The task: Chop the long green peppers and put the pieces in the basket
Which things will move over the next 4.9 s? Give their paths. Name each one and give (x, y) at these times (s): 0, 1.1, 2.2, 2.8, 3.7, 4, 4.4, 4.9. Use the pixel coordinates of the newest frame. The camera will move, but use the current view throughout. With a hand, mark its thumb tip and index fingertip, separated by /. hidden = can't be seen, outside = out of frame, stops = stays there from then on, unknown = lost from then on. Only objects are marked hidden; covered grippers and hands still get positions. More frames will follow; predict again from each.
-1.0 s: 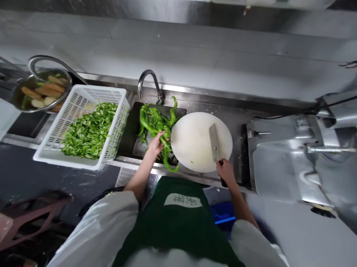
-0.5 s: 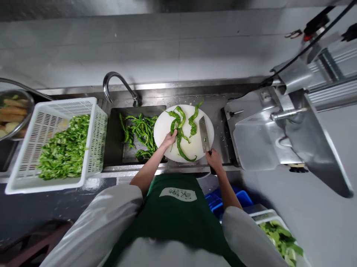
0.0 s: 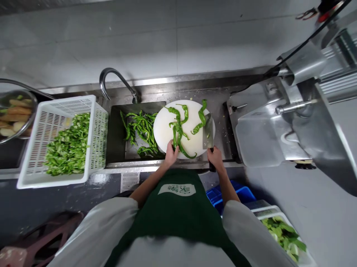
steel cleaver with black handle: (208, 134) (209, 134) (209, 135) (209, 136) (210, 136) (210, 136) (210, 135) (211, 142)
bunch of long green peppers: (178, 131) (179, 130) (176, 124) (183, 122) (179, 128) (178, 127) (177, 128) (176, 131)
left hand: (177, 145)/(174, 139) (180, 136)/(179, 133) (180, 113)/(175, 112) (189, 130)/(188, 113) (184, 123)/(183, 111) (183, 139)/(184, 136) (186, 139)/(186, 132) (186, 139)/(183, 137)
right hand: (208, 148)/(207, 150) (208, 148)/(207, 150) (208, 149)/(207, 150) (208, 149)/(207, 150) (208, 149)/(207, 150) (208, 149)/(208, 150) (209, 148)/(208, 151) (218, 161)/(219, 163)

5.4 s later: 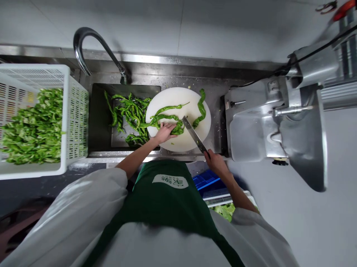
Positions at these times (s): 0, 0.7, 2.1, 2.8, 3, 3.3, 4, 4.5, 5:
steel cleaver with black handle: (195, 136) (187, 133) (190, 130) (180, 97) (178, 98) (191, 95) (182, 97) (231, 122) (227, 138)
handful of pepper stem trimmings: hidden hidden hidden hidden (179, 93) (179, 93) (179, 93) (199, 109) (208, 119)
left hand: (177, 135)/(177, 125) (177, 134)/(177, 127) (171, 118)/(171, 113) (174, 112)/(174, 109) (174, 113)/(175, 110) (171, 114)/(171, 110) (170, 114)/(169, 111) (196, 128)/(195, 113) (188, 122)/(191, 120)
right hand: (205, 154)/(206, 156) (197, 147)/(198, 148) (198, 145)/(198, 149) (184, 114)/(183, 117) (182, 114)/(182, 117) (191, 113)/(190, 117) (184, 110)/(182, 114) (222, 138)/(217, 141) (218, 152)/(214, 155)

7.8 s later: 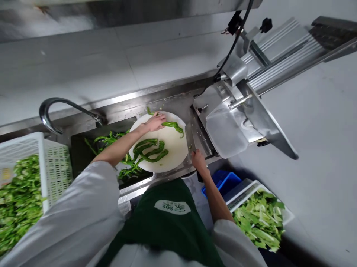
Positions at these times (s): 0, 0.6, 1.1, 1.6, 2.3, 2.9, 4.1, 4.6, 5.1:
steel cleaver with black handle: (191, 141) (163, 117) (173, 124) (192, 142) (185, 142) (183, 142) (188, 143) stops
long crinkled green pepper: (168, 124) (156, 136) (156, 137) (154, 131) stops
handful of pepper stem trimmings: (156, 115) hidden hidden (159, 110) outside hidden hidden hidden hidden
pale green pepper scrap: hidden hidden hidden hidden hidden hidden (123, 156) outside hidden
left hand: (165, 127)/(166, 125) (155, 139)/(155, 135) (155, 129)/(154, 128) (165, 111)/(163, 111) outside (155, 130)/(154, 126) (124, 151)/(127, 153) outside (112, 199)/(116, 194)
right hand: (194, 152)/(194, 152) (168, 129)/(168, 129) (175, 130)/(177, 131) (195, 154)/(196, 155) (191, 154)/(193, 154) (189, 155)/(190, 154) (190, 153)/(193, 156) (189, 158)/(195, 151) (189, 156)/(193, 154)

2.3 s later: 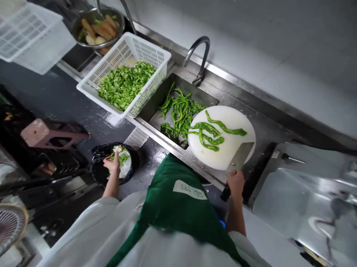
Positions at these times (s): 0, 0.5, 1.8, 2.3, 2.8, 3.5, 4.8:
bunch of long green peppers: (208, 136) (208, 136) (208, 136) (208, 136) (208, 136) (210, 134) (222, 137)
long crinkled green pepper: (225, 128) (225, 128) (225, 128) (225, 128) (225, 128) (213, 123) (222, 115)
pale green pepper scrap: hidden hidden (184, 113) (113, 161) hidden hidden hidden
left hand: (118, 152)/(114, 156) (234, 125)/(236, 121) (189, 112)/(187, 115) (124, 167)/(124, 170) (160, 131)/(164, 131) (215, 123)/(223, 118) (230, 141)/(231, 133)
right hand: (234, 171)/(233, 174) (233, 170)/(232, 171) (234, 170)/(231, 174) (229, 172)/(235, 173) (233, 171)/(234, 174) (232, 168)/(233, 170) (230, 171)/(232, 166)

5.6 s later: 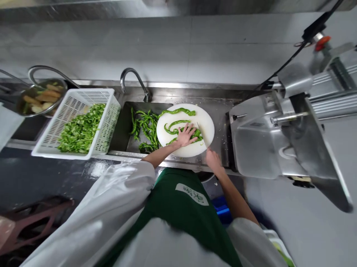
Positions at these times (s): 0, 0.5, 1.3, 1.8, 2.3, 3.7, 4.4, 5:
steel cleaver with black handle: (203, 139) (204, 136) (209, 141) (209, 140) (201, 139) (205, 136) (211, 140) (212, 142)
left hand: (193, 135)/(193, 127) (181, 118)/(183, 117) (178, 138)/(184, 129) (180, 143)/(183, 143) (177, 131)/(181, 124) (183, 142)/(183, 143) (196, 135)/(193, 128) (200, 136)/(197, 127)
right hand: (207, 155)/(207, 150) (209, 152)/(209, 154) (211, 151)/(211, 157) (210, 152)/(213, 155) (208, 153)/(211, 154) (209, 151)/(209, 152) (213, 150)/(215, 151) (211, 149)/(210, 152)

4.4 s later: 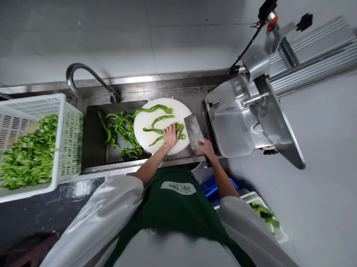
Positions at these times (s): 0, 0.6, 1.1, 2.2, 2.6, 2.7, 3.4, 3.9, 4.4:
steel cleaver with black handle: (194, 132) (195, 134) (192, 134) (188, 134) (186, 135) (184, 132) (181, 135) (179, 136) (177, 137)
left hand: (179, 131)/(175, 123) (183, 131)/(179, 122) (183, 131)/(180, 123) (179, 133)/(173, 123) (180, 133)/(174, 123) (179, 132)/(173, 122) (173, 137)/(166, 127) (168, 139)/(162, 129) (166, 138)/(161, 129)
right hand: (198, 141)/(200, 142) (196, 142)/(195, 144) (193, 141)/(193, 143) (191, 144)/(194, 146) (188, 144)/(190, 146) (187, 143)/(188, 146) (185, 147)/(187, 149) (181, 148)/(182, 150) (179, 149)/(180, 151)

